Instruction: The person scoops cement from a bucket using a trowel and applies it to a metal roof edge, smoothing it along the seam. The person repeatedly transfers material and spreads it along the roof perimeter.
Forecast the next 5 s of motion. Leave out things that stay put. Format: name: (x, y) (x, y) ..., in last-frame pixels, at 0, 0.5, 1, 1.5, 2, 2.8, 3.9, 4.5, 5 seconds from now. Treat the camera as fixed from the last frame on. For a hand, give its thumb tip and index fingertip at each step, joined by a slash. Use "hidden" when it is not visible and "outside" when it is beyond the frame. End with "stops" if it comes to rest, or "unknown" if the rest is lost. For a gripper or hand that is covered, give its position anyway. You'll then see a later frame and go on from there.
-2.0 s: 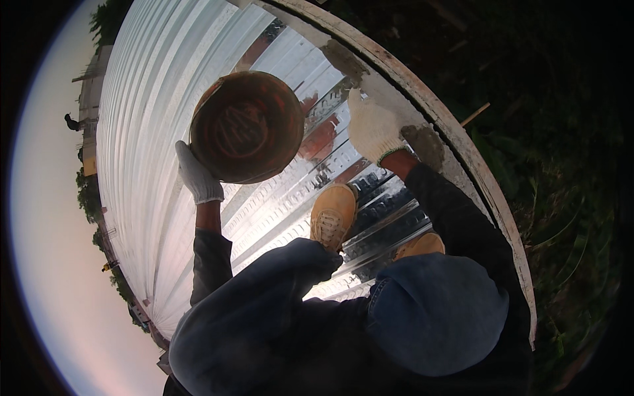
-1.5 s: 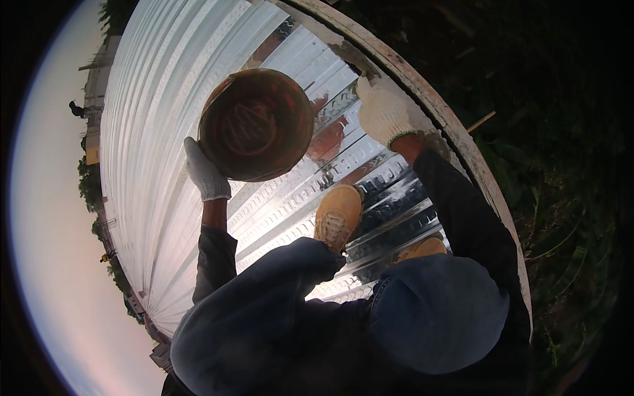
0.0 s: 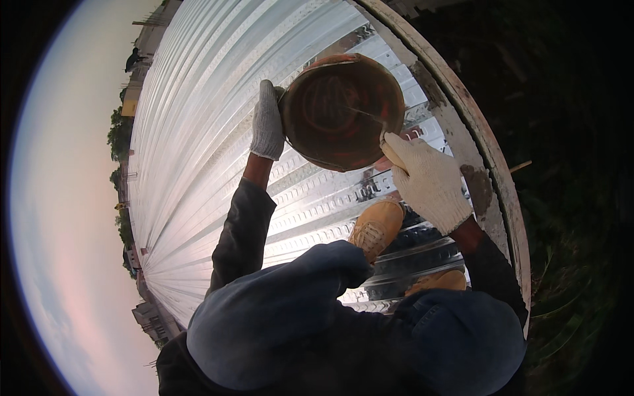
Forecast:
orange cement-stained bucket: (343, 112) (354, 126) (360, 131) (354, 119) (359, 113) (355, 116) (359, 121) (340, 114) (338, 114)
wooden-handled trowel: (369, 117) (357, 143) (358, 153) (373, 107) (372, 125) (382, 139) (353, 148) (493, 126) (454, 121)
left hand: (265, 80)/(292, 100) (290, 107)/(304, 117) (303, 124)/(308, 137) (289, 80)/(302, 102) (309, 64)/(315, 90) (321, 59)/(323, 90) (307, 78)/(314, 101) (268, 83)/(285, 104) (264, 87)/(281, 109)
right hand: (401, 166)/(393, 136) (385, 172)/(370, 169) (371, 186)/(370, 177) (397, 154)/(387, 130) (405, 160)/(392, 138) (411, 174)/(398, 147) (380, 179)/(370, 171) (473, 188)/(490, 159) (458, 153)/(467, 131)

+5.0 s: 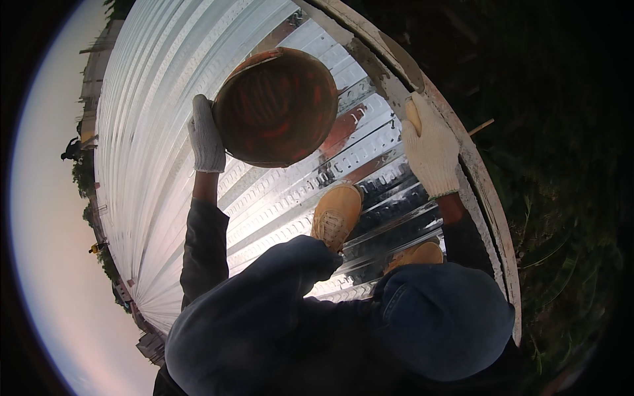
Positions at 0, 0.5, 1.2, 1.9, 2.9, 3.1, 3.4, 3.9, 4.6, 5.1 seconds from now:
orange cement-stained bucket: (275, 107) (282, 106) (286, 106) (288, 95) (282, 92) (284, 86) (296, 81) (293, 73) (288, 96) (291, 85)
wooden-handled trowel: (398, 91) (370, 95) (376, 84) (398, 131) (397, 139) (398, 138) (399, 138) (405, 132) (395, 130) (395, 127)
left hand: (196, 97)/(218, 114) (211, 94)/(225, 111) (213, 95)/(232, 110) (218, 75)/(239, 93) (209, 72)/(229, 90) (209, 61)/(230, 79) (235, 39)/(250, 64) (246, 21)/(254, 44) (232, 61)/(242, 67) (251, 31)/(262, 49)
right hand: (407, 123)/(414, 98) (369, 130)/(374, 106) (371, 126)/(373, 98) (383, 187)/(398, 166) (380, 191)/(394, 174) (379, 190)/(395, 172) (378, 191)/(394, 173) (384, 186)/(400, 168) (387, 186)/(396, 164) (386, 185)/(395, 164)

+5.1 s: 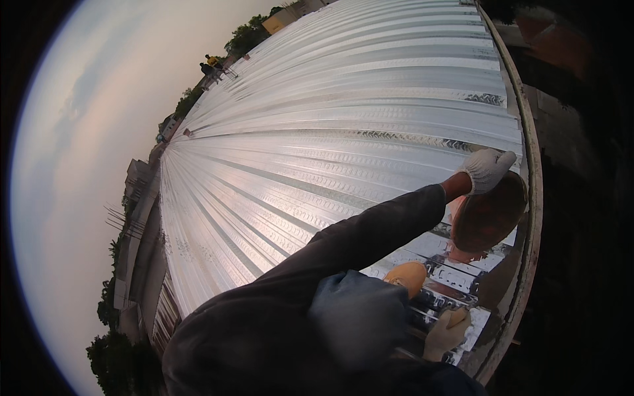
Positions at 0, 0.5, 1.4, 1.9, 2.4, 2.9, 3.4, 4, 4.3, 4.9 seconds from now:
orange cement-stained bucket: (488, 211) (493, 214) (487, 199) (478, 167) (477, 159) (483, 176) (487, 191) (488, 193) (490, 198) (487, 211)
wooden-handled trowel: (491, 290) (490, 292) (481, 288) (485, 285) (489, 295) (490, 277) (483, 281) (484, 281) (488, 280) (478, 283)
left hand: (510, 159)/(498, 170) (524, 166)/(510, 174) (520, 136)/(505, 154) (516, 117)/(505, 124) (507, 111)/(507, 106) (518, 121)/(505, 136) (522, 135)/(507, 144) (526, 137)/(509, 147) (529, 144)/(511, 158) (516, 166)/(501, 172)
right hand: (450, 315)/(466, 309) (450, 315)/(469, 309) (441, 310)/(461, 309) (442, 302)/(456, 304) (450, 309)/(460, 313) (447, 303)/(458, 302) (442, 306)/(456, 303) (441, 307)/(457, 304) stops

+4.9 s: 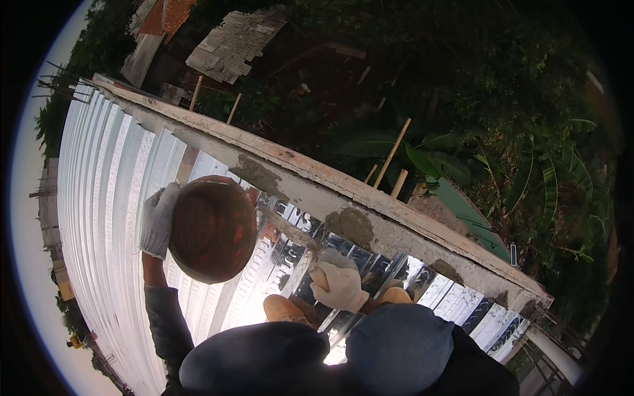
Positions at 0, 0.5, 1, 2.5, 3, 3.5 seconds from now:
orange cement-stained bucket: (212, 229) (169, 305) outside (103, 360) (74, 331) (41, 273)
wooden-handled trowel: (295, 235) (325, 237) (415, 126) (39, 201) (37, 195) hidden
left hand: (171, 184)/(176, 203) (144, 320)/(162, 330) outside (105, 370)/(111, 368) (71, 333)/(77, 335) (42, 287)/(44, 286)
right hand: (316, 284)/(317, 263) (360, 280)/(359, 259) (479, 304)/(486, 289) (40, 203)/(39, 199) (37, 204)/(37, 200) unknown

